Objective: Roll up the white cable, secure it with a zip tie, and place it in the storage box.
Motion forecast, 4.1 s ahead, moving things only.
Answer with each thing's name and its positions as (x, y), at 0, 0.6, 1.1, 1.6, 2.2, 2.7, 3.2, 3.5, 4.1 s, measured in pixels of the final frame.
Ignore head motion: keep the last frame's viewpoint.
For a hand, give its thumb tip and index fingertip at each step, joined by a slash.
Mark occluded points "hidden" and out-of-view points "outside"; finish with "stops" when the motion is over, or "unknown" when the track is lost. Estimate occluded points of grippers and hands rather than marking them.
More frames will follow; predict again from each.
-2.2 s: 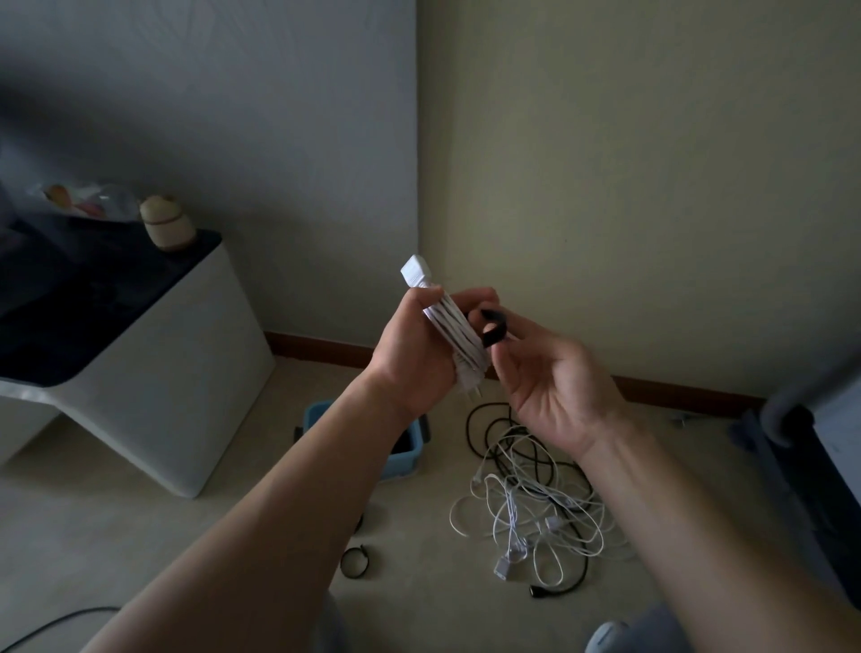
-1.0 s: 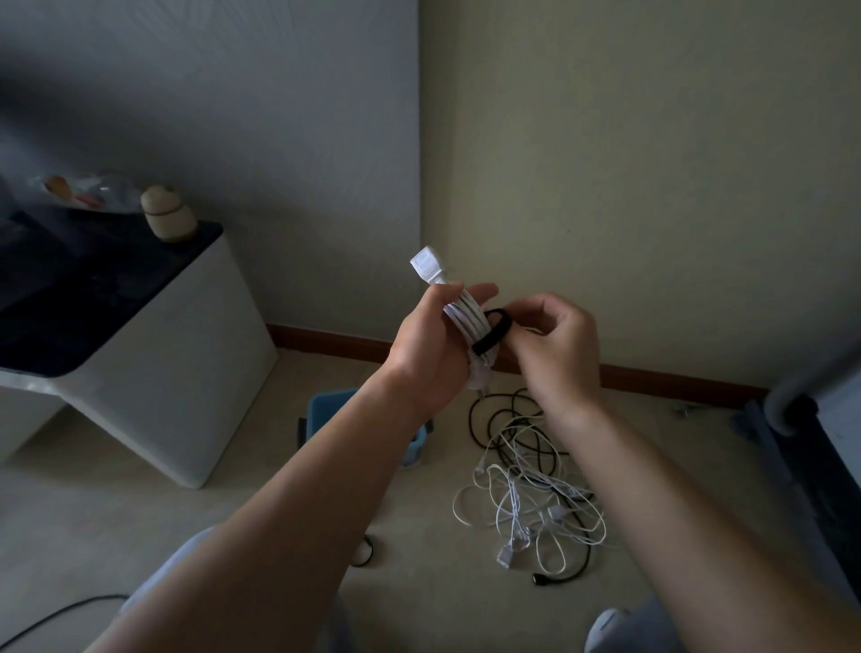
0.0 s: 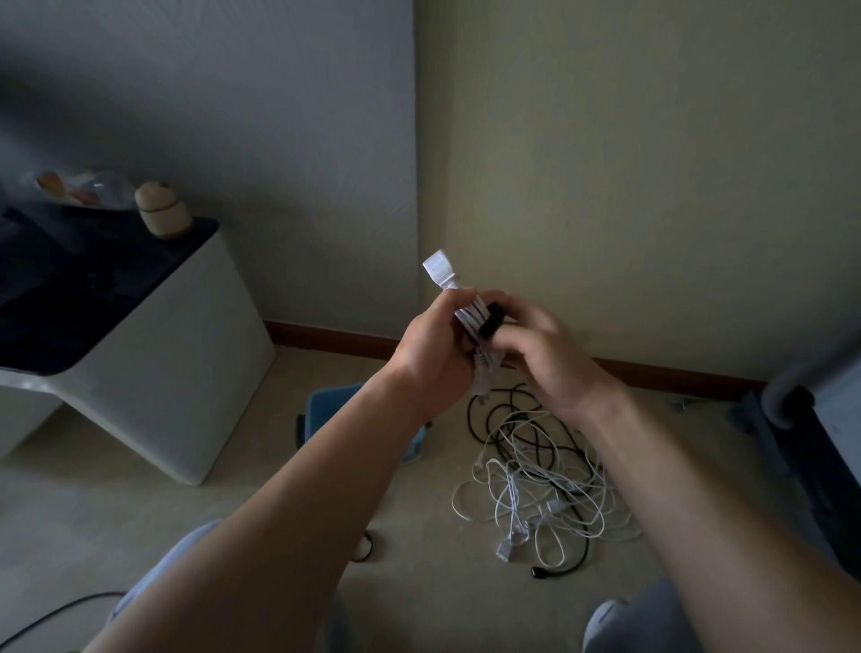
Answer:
coiled white cable: (475, 319) (464, 316) (478, 336) (487, 337) (495, 341) (488, 341) (474, 346) (477, 347) (456, 336)
black cable tie strap: (491, 320) (472, 325) (472, 325) (492, 317) (507, 309) (503, 312) (483, 314) (484, 310) (454, 331)
left hand: (471, 299)/(501, 307) (459, 300)/(496, 307) (463, 300)/(498, 309) (489, 326)/(510, 306) (496, 330)/(508, 332) (502, 331)/(503, 329) (469, 332)/(481, 334) (482, 327)/(494, 331) (447, 303)/(475, 310)
right hand: (481, 339)/(462, 316) (457, 332)/(464, 308) (481, 308)/(490, 311) (489, 308)/(495, 315) (516, 286)/(510, 319) (509, 292)/(518, 327) (486, 315)/(477, 318) (487, 312)/(488, 337) (467, 327)/(460, 334)

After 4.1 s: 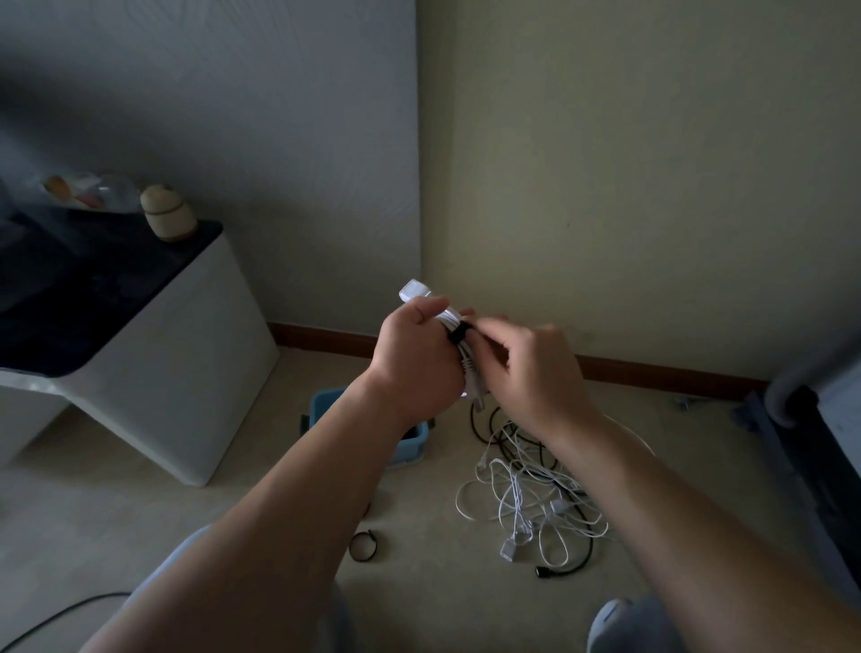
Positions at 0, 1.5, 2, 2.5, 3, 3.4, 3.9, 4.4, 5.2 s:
coiled white cable: (460, 337) (457, 325) (472, 330) (460, 317) (450, 338) (451, 342) (447, 348) (439, 382) (346, 405)
black cable tie strap: (459, 331) (472, 336) (485, 344) (487, 334) (477, 329) (475, 338) (467, 343) (450, 376) hidden
left hand: (452, 303)/(479, 310) (453, 287)/(513, 325) (470, 305)/(505, 322) (483, 328)/(499, 340) (466, 335)/(452, 346) (456, 347)/(456, 347) (446, 342)/(448, 343) (438, 360)/(443, 374) (332, 393)/(325, 387)
right hand: (471, 327)/(464, 334) (464, 351)/(473, 330) (470, 351)/(479, 329) (471, 335)/(488, 353) (466, 339)/(470, 313) (467, 343)/(472, 322) (466, 334)/(468, 323) (451, 382)/(445, 358) (358, 401)/(353, 386)

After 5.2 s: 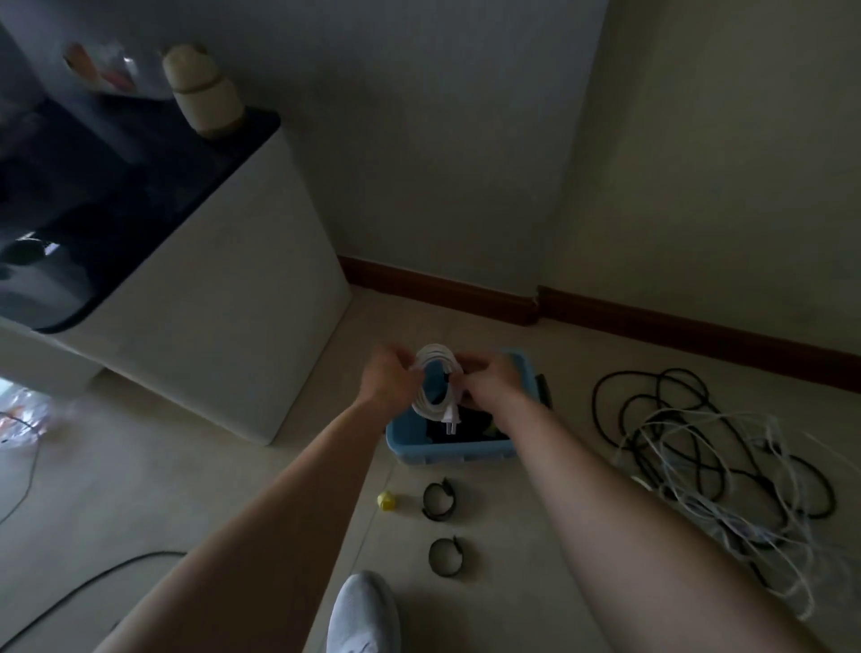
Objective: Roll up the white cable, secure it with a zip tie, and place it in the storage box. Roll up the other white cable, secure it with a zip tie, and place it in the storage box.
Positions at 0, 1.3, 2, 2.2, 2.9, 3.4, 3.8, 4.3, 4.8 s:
coiled white cable: (436, 382) (432, 424) stops
long white cable: (727, 491) (727, 491) (727, 491) (727, 491) (707, 453) outside outside outside (827, 347)
left hand: (420, 369)/(411, 358) (560, 421)/(547, 423) (627, 471)/(628, 458) (632, 458)/(626, 456) (660, 476)/(677, 462) (818, 271)/(820, 331) outside outside (752, 172)/(860, 144)
right hand: (453, 382)/(448, 361) (676, 442)/(661, 447) (755, 527)/(728, 502) (726, 500)/(706, 483) (757, 475)/(716, 420) outside outside outside (853, 462)/(811, 435)

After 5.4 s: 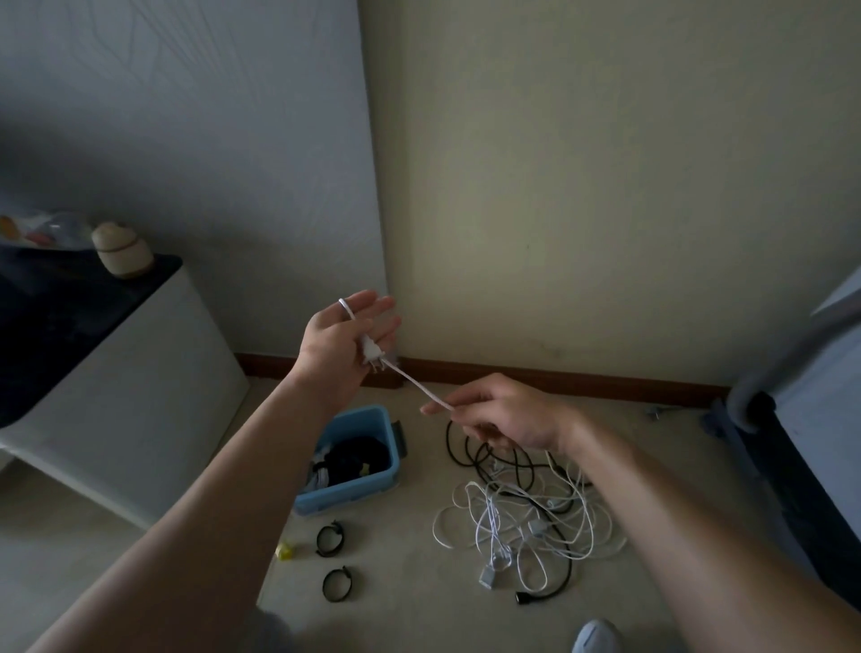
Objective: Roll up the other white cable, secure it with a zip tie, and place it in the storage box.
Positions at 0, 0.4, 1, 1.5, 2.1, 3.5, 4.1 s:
long white cable: (393, 366) (399, 388) (441, 405) (438, 410) (389, 361) (443, 398) (388, 345)
left hand: (370, 326)/(377, 302) (410, 354)/(416, 330) (470, 352)/(500, 422) (477, 391)/(496, 418) (382, 311)/(413, 306) (470, 362)/(483, 409) (371, 288)/(401, 285)
right hand: (454, 409)/(427, 412) (442, 404)/(432, 427) (454, 377)/(471, 370) (473, 371)/(475, 364) (463, 401)/(465, 416) (467, 360)/(497, 365) (462, 386)/(466, 406)

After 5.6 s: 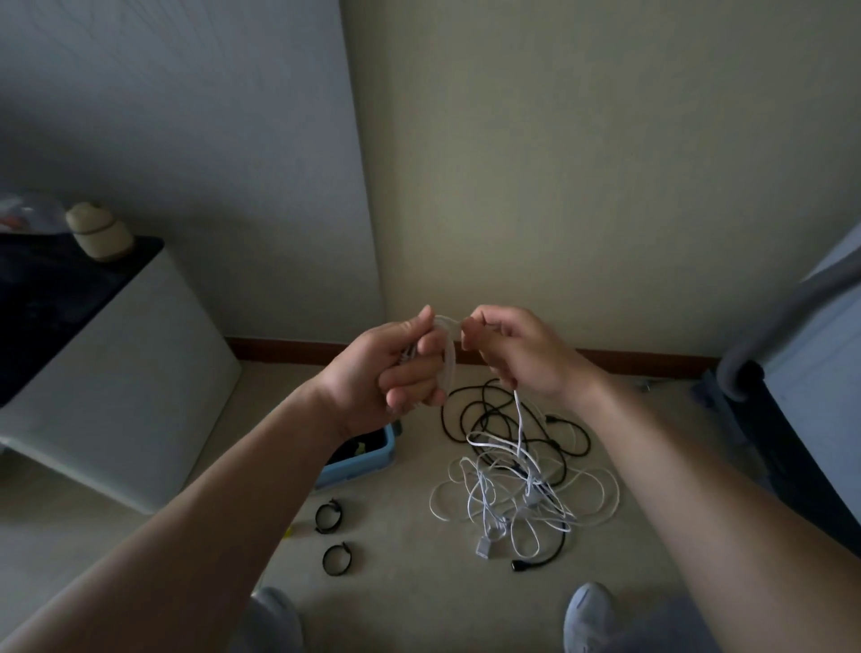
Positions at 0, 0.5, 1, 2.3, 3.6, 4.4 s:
long white cable: (441, 350) (387, 335) (386, 327) (405, 346) (440, 352) (390, 317)
left hand: (433, 310)/(430, 351) (360, 267)/(379, 281) (378, 279)/(411, 291) (423, 292)/(432, 308) (439, 305)/(463, 385) (384, 254)/(418, 249)
right hand: (457, 318)/(468, 347) (472, 344)/(473, 361) (441, 379)/(421, 385) (473, 341)/(477, 364) (471, 329)/(462, 341) (455, 350)/(476, 389)

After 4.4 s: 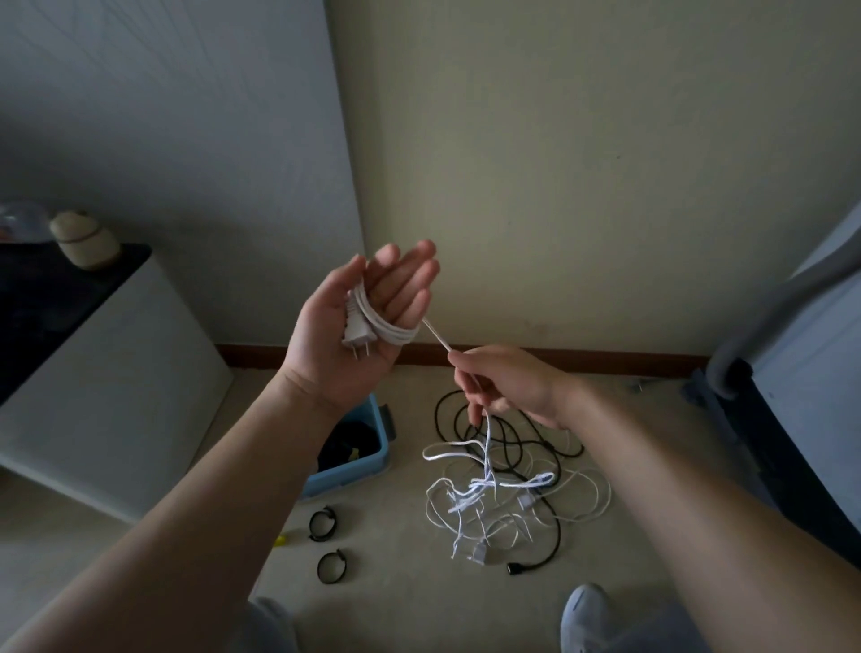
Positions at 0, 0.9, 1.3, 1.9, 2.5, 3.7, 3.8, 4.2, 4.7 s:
long white cable: (379, 323) (394, 323) (437, 348) (381, 316) (326, 269) (420, 340) (411, 332) (373, 327) (369, 333)
left hand: (372, 260)/(405, 256) (430, 328)/(419, 366) (459, 351)/(441, 389) (376, 258)/(414, 246) (354, 259)/(371, 263) (421, 294)/(408, 327) (409, 289)/(398, 318) (371, 270)/(383, 295) (380, 277)/(376, 309)
right hand: (446, 355)/(467, 394) (442, 361)/(443, 380) (457, 338)/(462, 343) (451, 370)/(454, 390) (429, 390)/(414, 412) (469, 382)/(461, 363) (462, 392)/(465, 363) (454, 388)/(452, 377) (475, 433)/(476, 379)

